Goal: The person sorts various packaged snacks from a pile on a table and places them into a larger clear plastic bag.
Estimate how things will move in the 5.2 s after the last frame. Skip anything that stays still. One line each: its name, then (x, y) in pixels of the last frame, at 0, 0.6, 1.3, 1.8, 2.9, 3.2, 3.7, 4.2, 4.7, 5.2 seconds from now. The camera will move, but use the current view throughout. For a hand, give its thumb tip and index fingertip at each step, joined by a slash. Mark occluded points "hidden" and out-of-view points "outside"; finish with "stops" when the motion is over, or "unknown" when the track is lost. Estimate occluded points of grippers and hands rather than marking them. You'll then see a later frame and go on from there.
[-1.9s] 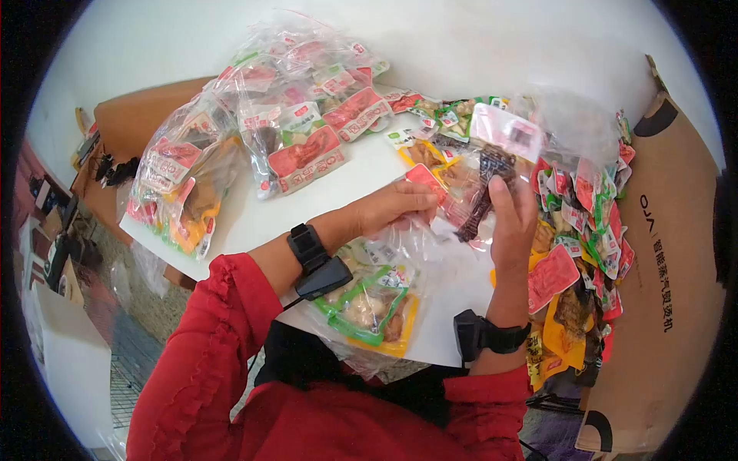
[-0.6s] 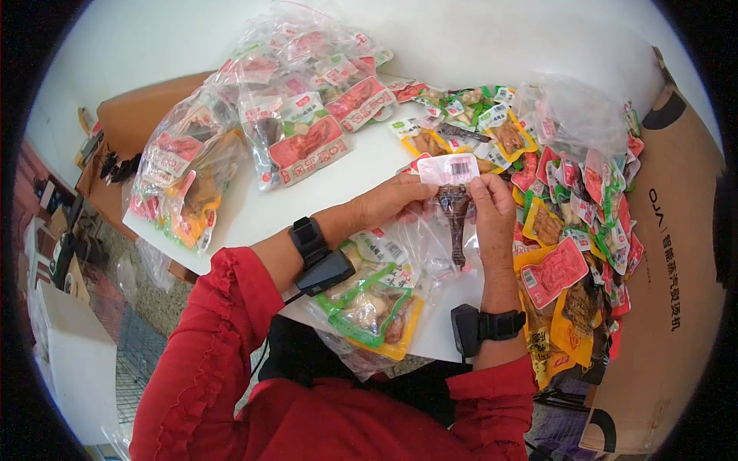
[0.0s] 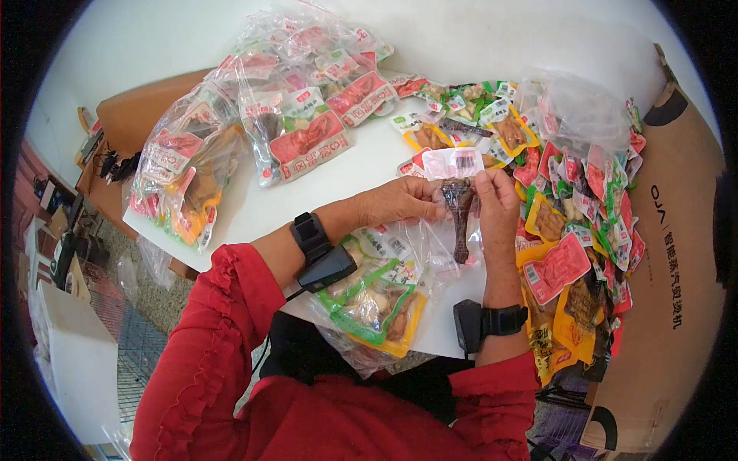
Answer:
vacuum-packed dark duck leg with red and white label: (458, 204) (462, 202) (470, 188) (460, 181) (448, 219) (449, 218) (453, 215) (459, 210) stops
left hand: (445, 214)/(442, 219) (450, 217)/(460, 208) (447, 232)/(460, 220) (451, 210)/(455, 167) (444, 186)/(448, 193) (434, 179)/(435, 199) (436, 181)/(436, 197) (443, 207)/(454, 201) (444, 209)/(459, 204) (446, 210)/(458, 208)
right hand: (480, 175)/(475, 186) (486, 173)/(479, 183) (505, 172)/(498, 174) (464, 174)/(461, 160) (460, 179)/(456, 175) (470, 179)/(463, 182) (477, 178)/(472, 182) (486, 177)/(482, 179) stops

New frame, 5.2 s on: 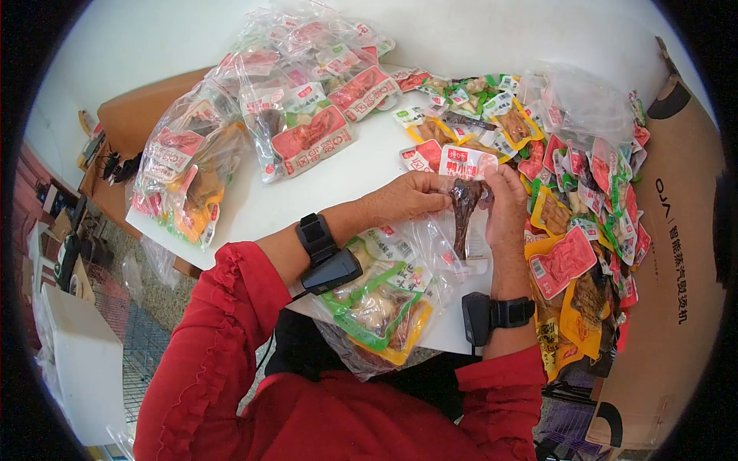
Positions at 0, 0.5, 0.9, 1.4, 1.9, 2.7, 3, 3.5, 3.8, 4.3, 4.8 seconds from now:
left hand: (451, 203)/(463, 201) (450, 205)/(460, 202) (454, 209)/(467, 204) (452, 210)/(466, 201) (452, 210)/(466, 202) (452, 208)/(463, 204) (451, 209)/(461, 207) (447, 210)/(457, 208) (446, 212)/(461, 207) (448, 174)/(454, 183) (440, 167)/(444, 189)

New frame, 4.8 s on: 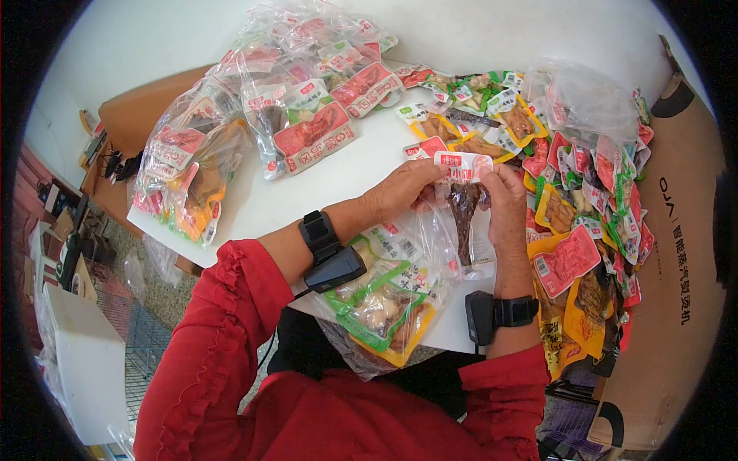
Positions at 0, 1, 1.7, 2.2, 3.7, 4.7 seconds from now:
vacuum-packed dark duck leg with red and white label: (464, 210) (464, 209) (464, 209) (464, 209) (482, 195) (462, 181)
clear plastic bag holding green and yellow snack packs: (385, 294) (385, 294) (385, 294) (385, 294) (389, 289) (405, 291)
left hand: (444, 163)/(448, 186) (448, 167)/(454, 183) (451, 175)/(458, 182) (452, 181)/(459, 184) (453, 177)/(460, 177) (488, 194)/(470, 181)
right hand: (485, 169)/(478, 172) (485, 169)/(479, 171) (485, 169)/(479, 170) (486, 169)/(479, 171) (507, 164)/(502, 160) (506, 166)/(507, 154)

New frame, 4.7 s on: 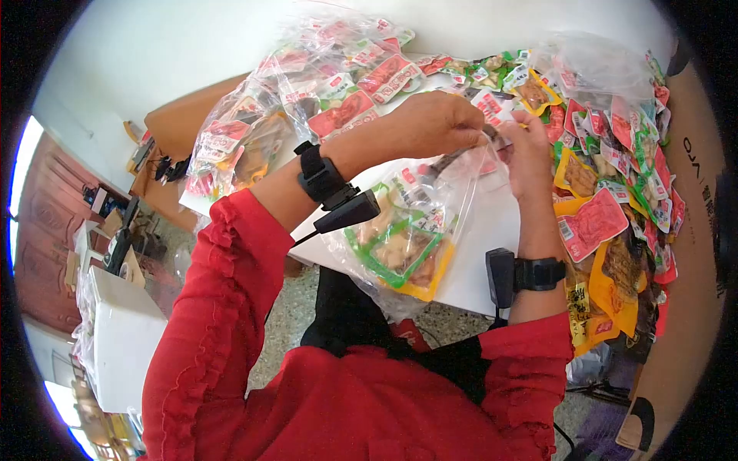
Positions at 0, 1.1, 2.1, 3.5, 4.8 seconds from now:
vacuum-packed dark duck leg with red and white label: (467, 141) (407, 206) stops
clear plastic bag holding green and yellow snack packs: (408, 230) (428, 212) (432, 222) (427, 230) (427, 230)
red and white snack packet: (430, 65) (430, 65) (427, 66) (465, 114) (449, 122)
left hand: (483, 143)/(468, 136) (441, 124)/(437, 141) (446, 154)/(445, 154) (428, 111)/(454, 115) (439, 123)/(446, 116)
right hand: (508, 124)/(510, 114) (486, 138)/(479, 139) (418, 55)/(410, 48) (466, 90)/(471, 104) (475, 125)/(474, 122)

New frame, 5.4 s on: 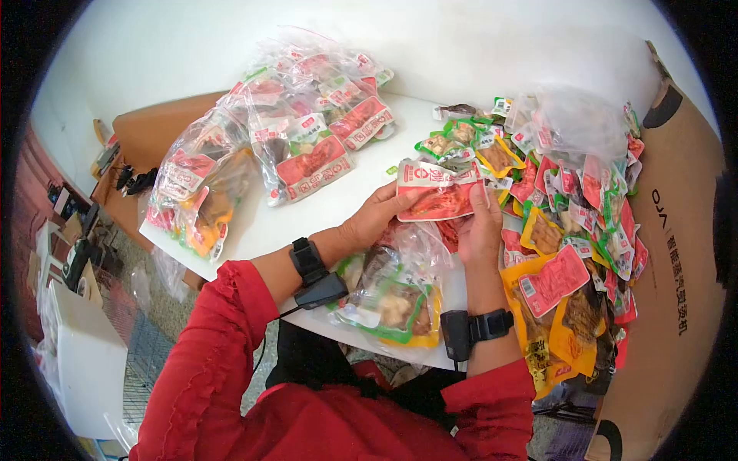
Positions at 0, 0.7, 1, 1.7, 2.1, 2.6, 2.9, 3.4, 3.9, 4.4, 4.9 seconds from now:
red and white snack packet: (442, 191) (453, 192) (455, 197) (458, 201) (459, 202) (454, 195) (456, 196) (458, 197) (485, 189) (457, 180) (394, 277)
left hand: (415, 186)/(429, 185) (424, 206)/(426, 221) (429, 222)/(430, 231) (415, 205)/(421, 218) (416, 205)/(420, 221) (414, 196)/(422, 215) (422, 210)/(433, 206) (426, 213)/(425, 225) (427, 227)/(431, 208) (430, 204)/(419, 195) (443, 208)/(430, 196)
right hand: (476, 187)/(468, 181) (478, 186)/(476, 169) (480, 185)/(480, 170) (488, 189)/(482, 177) (489, 190)/(485, 177) (464, 196)/(475, 168) (464, 195)/(474, 171) (466, 194)/(475, 169) (500, 186)/(510, 174) (463, 192)/(466, 169) (426, 269)/(416, 260)

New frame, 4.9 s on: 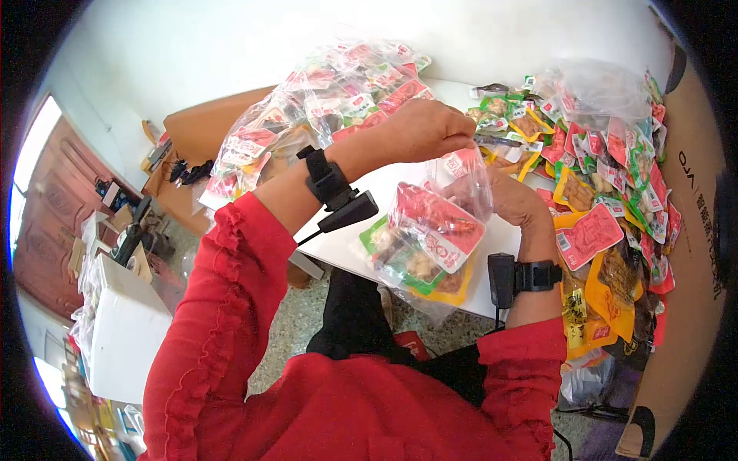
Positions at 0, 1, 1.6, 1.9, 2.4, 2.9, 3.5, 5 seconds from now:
clear plastic bag holding green and yellow snack packs: (429, 233) (427, 200) (418, 85) (411, 87) (415, 76) stops
red and white snack packet: (436, 225) (429, 216) (429, 81) (431, 84) (434, 78) stops
empty clear zip bag: hidden hidden hidden hidden (614, 92) (628, 100) (548, 33) (377, 176)
left hand: (470, 146)/(459, 139) (428, 136)/(431, 144) (399, 48)/(395, 45) (393, 29)/(369, 17) (565, 108)/(563, 98) (589, 117)/(609, 78) (523, 25)/(524, 32) (323, 151)/(326, 150)
right hand: (461, 205)/(452, 199) (464, 146)/(470, 124) (476, 154)/(479, 135) (466, 164)/(468, 154) (457, 174)/(457, 171) (441, 176)/(439, 169) (455, 175)/(457, 176) (463, 171)/(449, 161)

